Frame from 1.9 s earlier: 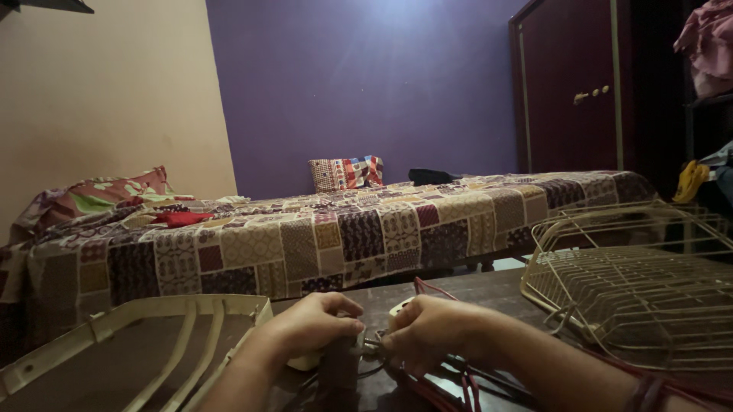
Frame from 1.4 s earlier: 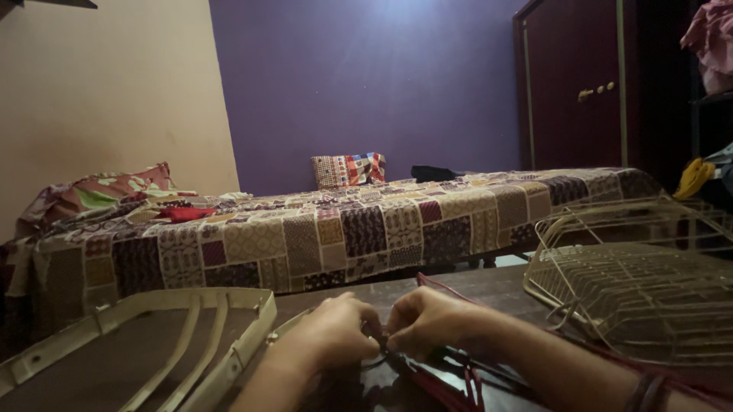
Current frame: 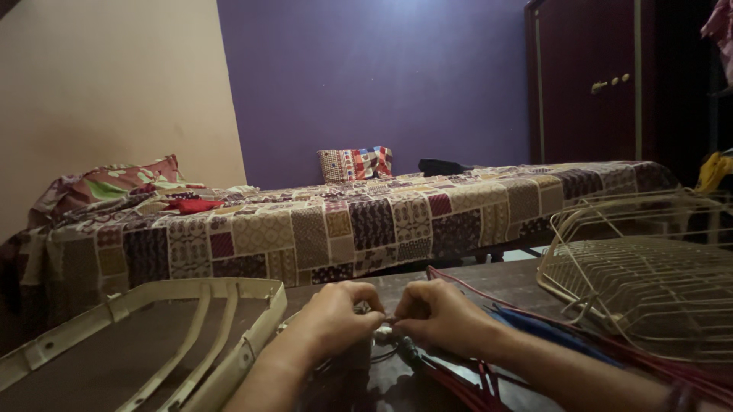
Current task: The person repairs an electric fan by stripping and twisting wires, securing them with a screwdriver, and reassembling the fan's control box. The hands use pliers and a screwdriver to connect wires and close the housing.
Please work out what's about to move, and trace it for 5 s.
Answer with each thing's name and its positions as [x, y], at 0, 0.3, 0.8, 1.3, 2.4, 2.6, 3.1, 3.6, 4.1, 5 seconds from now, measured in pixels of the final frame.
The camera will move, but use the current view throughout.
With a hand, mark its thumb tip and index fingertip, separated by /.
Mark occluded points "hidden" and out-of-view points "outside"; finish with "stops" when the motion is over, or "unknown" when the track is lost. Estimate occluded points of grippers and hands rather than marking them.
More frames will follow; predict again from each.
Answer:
red wires with black taped end: [435, 371] [435, 372] [436, 371] [437, 372] [434, 370] [435, 372] [434, 372] [431, 367] [415, 358] [410, 343]
left hand: [376, 320]/[380, 313] [390, 334]/[384, 321] [385, 337]/[386, 322] [387, 339]/[386, 327] [392, 326]/[385, 323] [389, 324]/[385, 322] [393, 330]/[384, 322] [391, 323]/[378, 315] [387, 320]/[381, 315] [385, 328]/[383, 326]
right hand: [400, 330]/[404, 323] [405, 336]/[405, 325] [419, 341]/[413, 336] [407, 337]/[413, 342] [405, 329]/[406, 330] [404, 328]/[406, 332] [406, 334]/[405, 333] [408, 331]/[405, 316] outside [442, 409]/[421, 410]

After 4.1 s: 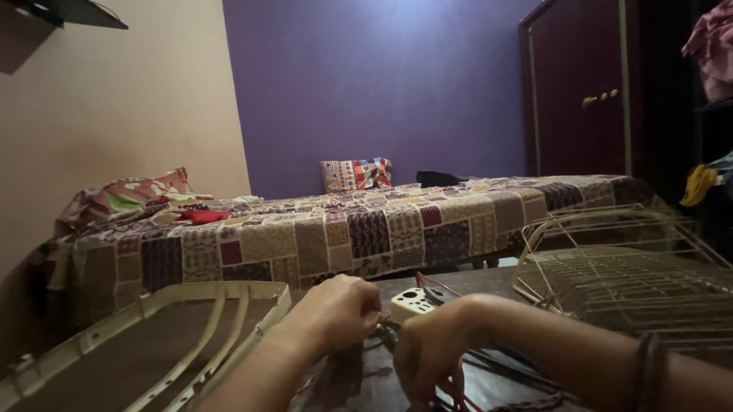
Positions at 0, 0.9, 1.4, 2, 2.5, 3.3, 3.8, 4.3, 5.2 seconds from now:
left hand: [377, 317]/[373, 313] [377, 324]/[376, 323] [377, 275]/[382, 278] [384, 292]/[379, 287] [376, 324]/[377, 315] [377, 324]/[380, 322] stops
right hand: [424, 402]/[420, 399] [423, 393]/[406, 394] [380, 266]/[377, 267] [389, 281]/[384, 283] [391, 301]/[387, 298] [398, 314]/[391, 308] [396, 316]/[393, 309] [395, 317]/[392, 312] [389, 315]/[401, 310]

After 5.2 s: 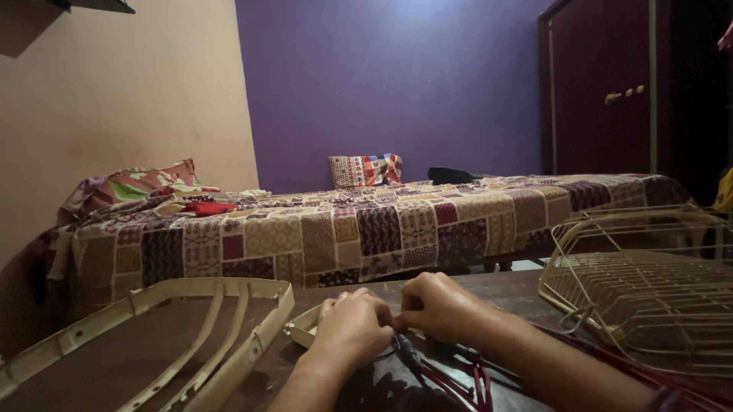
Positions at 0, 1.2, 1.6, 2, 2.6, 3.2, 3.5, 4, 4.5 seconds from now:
long screwdriver with dark green handle: hidden hidden hidden hidden hidden [494, 361] [469, 327] [444, 271] [438, 277]
left hand: [386, 334]/[389, 332] [385, 333]/[388, 331] [385, 332]/[392, 326] [386, 333]/[390, 331] [383, 330]/[390, 322] [388, 337]/[390, 327] [393, 336]/[388, 329] [400, 334]/[391, 327] [402, 334]/[389, 326]
right hand: [400, 324]/[413, 319] [402, 321]/[405, 317] [396, 312]/[411, 316] [404, 321]/[401, 318] [392, 321]/[404, 320] [445, 350]/[453, 330] [435, 314]/[442, 314] [421, 232]/[420, 228] [422, 275]/[423, 276]

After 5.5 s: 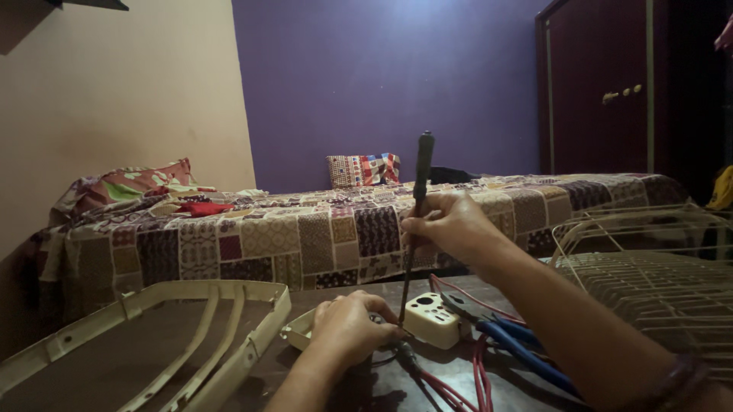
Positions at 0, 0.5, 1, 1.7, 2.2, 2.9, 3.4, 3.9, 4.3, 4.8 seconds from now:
right hand: [406, 224]/[406, 222] [405, 238]/[402, 236] [398, 235]/[406, 238] [391, 211]/[404, 179] [395, 191]/[385, 173] [405, 188]/[401, 193] [404, 196]/[398, 195] [409, 192]/[410, 190] [409, 197]/[412, 192] [411, 199]/[415, 195]

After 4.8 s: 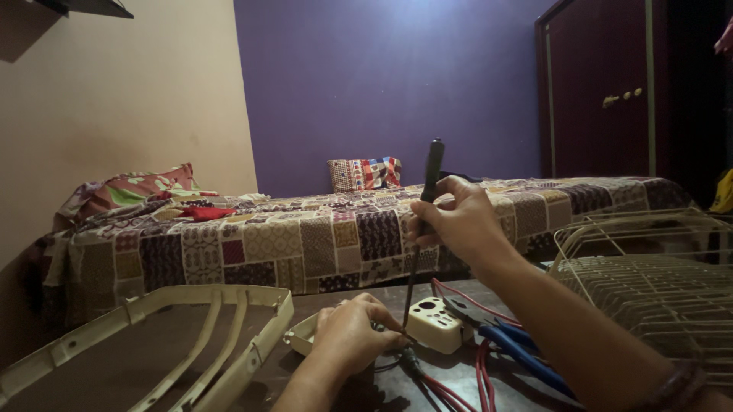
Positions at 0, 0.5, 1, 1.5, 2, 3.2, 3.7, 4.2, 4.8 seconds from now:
right hand: [415, 205]/[419, 200] [417, 206]/[422, 201] [425, 207]/[431, 202] [411, 239]/[408, 245] [410, 241]/[409, 250] [399, 272]/[401, 267] [403, 269]/[402, 268] [400, 268]/[399, 268] [398, 265]/[398, 265]

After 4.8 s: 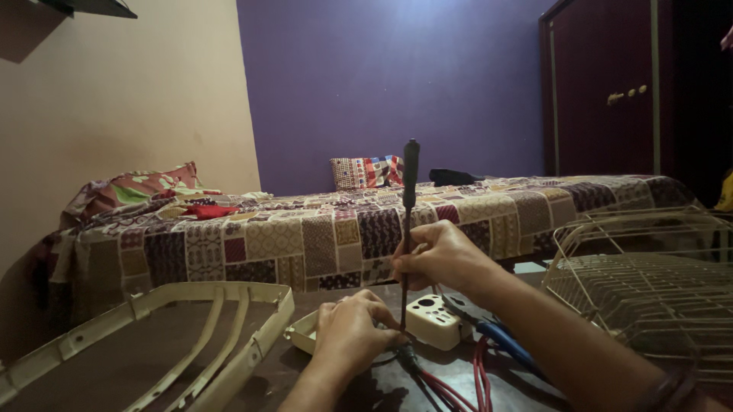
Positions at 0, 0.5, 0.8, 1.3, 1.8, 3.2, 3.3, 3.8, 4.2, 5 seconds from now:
long screwdriver with dark green handle: [407, 236] [410, 199] [428, 239] [503, 284] [531, 317] hidden hidden hidden hidden hidden
cream control box cover with holes: [433, 323] [433, 323] [433, 323] [433, 323] [433, 323] [433, 323] [436, 324] [439, 325] [422, 275] [412, 297]
left hand: [404, 343]/[395, 333] [403, 339]/[394, 329] [399, 323]/[389, 317] [408, 305]/[401, 304] [474, 324]/[469, 318] [390, 288]/[381, 286] [392, 288]/[382, 287] [392, 286]/[385, 286] [407, 265]/[386, 263] [381, 251]/[375, 273]
right hand: [397, 262]/[397, 262] [402, 223]/[393, 220] [426, 255]/[423, 247] [497, 284]/[499, 288] [535, 312]/[531, 308] [428, 323]/[431, 310] [429, 329]/[436, 312] [416, 318]/[409, 297] [424, 251]/[410, 249] [407, 306]/[404, 265]

